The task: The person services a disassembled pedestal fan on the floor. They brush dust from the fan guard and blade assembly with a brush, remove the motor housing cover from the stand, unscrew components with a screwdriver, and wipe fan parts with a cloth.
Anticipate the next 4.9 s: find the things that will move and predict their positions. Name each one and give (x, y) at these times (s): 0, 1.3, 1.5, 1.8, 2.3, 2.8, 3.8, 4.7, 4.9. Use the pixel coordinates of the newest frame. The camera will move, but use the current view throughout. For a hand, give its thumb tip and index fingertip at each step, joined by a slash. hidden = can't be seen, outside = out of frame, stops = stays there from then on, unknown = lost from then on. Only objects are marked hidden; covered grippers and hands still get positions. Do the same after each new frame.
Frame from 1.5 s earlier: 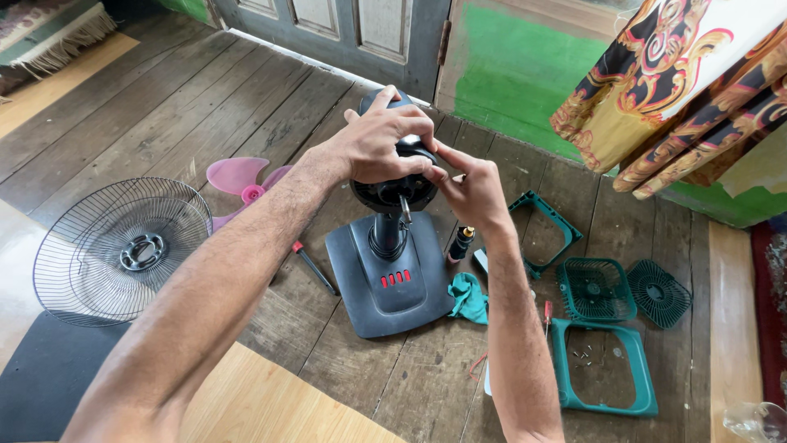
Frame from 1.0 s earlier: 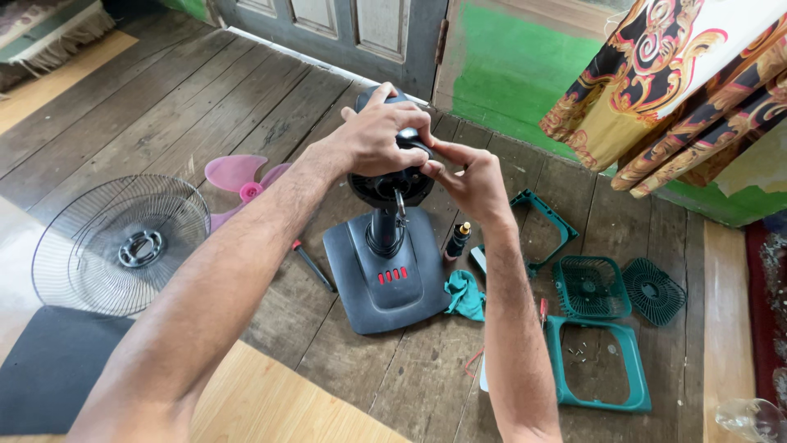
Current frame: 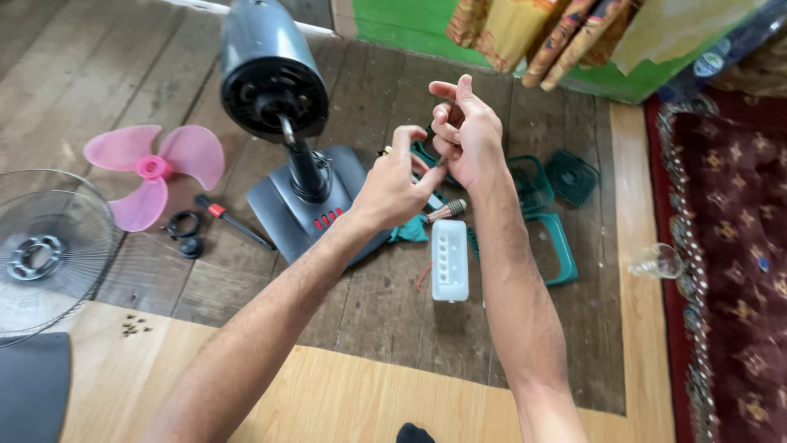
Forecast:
screwdriver handle with stars-and-stripes pattern: (446, 212) (436, 203) (435, 203) (449, 187) (662, 164) (642, 196) (596, 185) (600, 181) (589, 169)
metal screwdriver shaft: hidden (414, 220) (420, 213) (441, 197) (481, 151) (510, 105) outside (583, 18) (577, 9)
left hand: (443, 167)/(425, 132) (402, 242)/(407, 242) (408, 238)/(413, 236) (429, 219)/(434, 218) (468, 181)/(474, 180) (502, 130)/(511, 131) (552, 31)/(567, 19) (583, 68)/(610, 61) (567, 46)/(599, 34)
right hand: (470, 76)/(434, 89) (428, 224)/(424, 221) (431, 212)/(429, 200) (447, 178)/(447, 170) (604, 84)/(579, 55) (551, 134)/(541, 63) (582, 100)/(567, 89) (615, 109)/(584, 99) (604, 103)/(579, 92)

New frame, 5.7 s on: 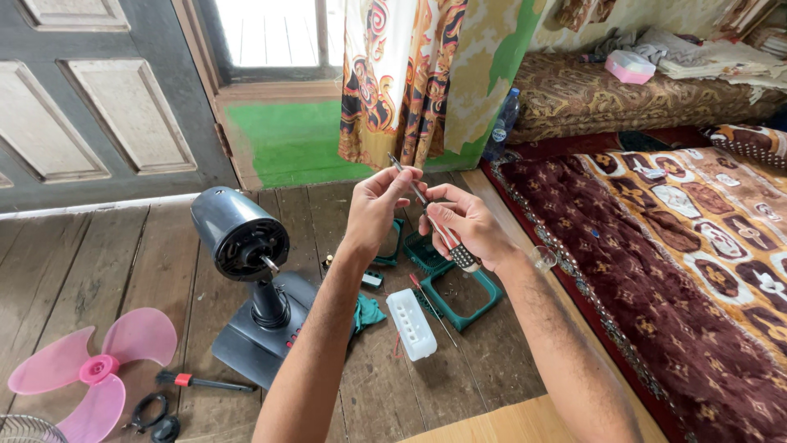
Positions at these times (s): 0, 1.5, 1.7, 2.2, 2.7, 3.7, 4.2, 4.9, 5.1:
screwdriver handle with stars-and-stripes pattern: (450, 240) (319, 269) (319, 268) (318, 269) (332, 291) (336, 283) (409, 280) (470, 325) (471, 332)
metal screwdriver shaft: (409, 181) (284, 251) (285, 250) (284, 252) (288, 256) (287, 257) (380, 254) (445, 288) (447, 294)
teal cloth: (368, 313) (368, 313) (368, 313) (368, 313) (368, 313) (368, 313) (368, 313) (354, 331) (352, 339)
left hand: (406, 172)/(419, 175) (252, 229)/(236, 204) (252, 228)/(235, 204) (253, 228)/(236, 204) (255, 229)/(236, 205) (261, 231)/(244, 206) (374, 255)/(370, 252) (361, 351)/(367, 326) (359, 345)/(363, 336)
right hand: (431, 207)/(421, 198) (310, 281)/(296, 256) (310, 280)/(296, 257) (310, 280)/(296, 258) (297, 283)/(310, 268) (306, 257)/(293, 262) (385, 252)/(378, 255) (455, 297)/(450, 300) (455, 302)/(451, 305)

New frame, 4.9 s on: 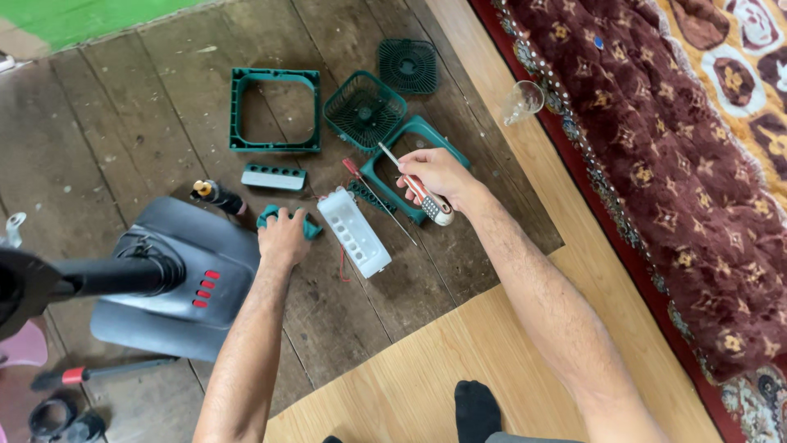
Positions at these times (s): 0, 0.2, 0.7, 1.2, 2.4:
screwdriver handle with stars-and-stripes pattern: (428, 199) (430, 206) (441, 203) (468, 212) (556, 216)
metal screwdriver shaft: (390, 155) (394, 163) (402, 155) hidden (484, 168)
teal cloth: (289, 221) (290, 229) (340, 196) (434, 175) (441, 152)
left hand: (303, 243)/(302, 212) (300, 236)/(301, 223) (346, 193)/(337, 181) (425, 179)/(441, 160) (439, 147)/(446, 143)
right hand: (404, 166)/(399, 169) (405, 172)/(401, 175) (416, 166)/(410, 167) (431, 174)/(432, 187) (518, 188)/(500, 177)

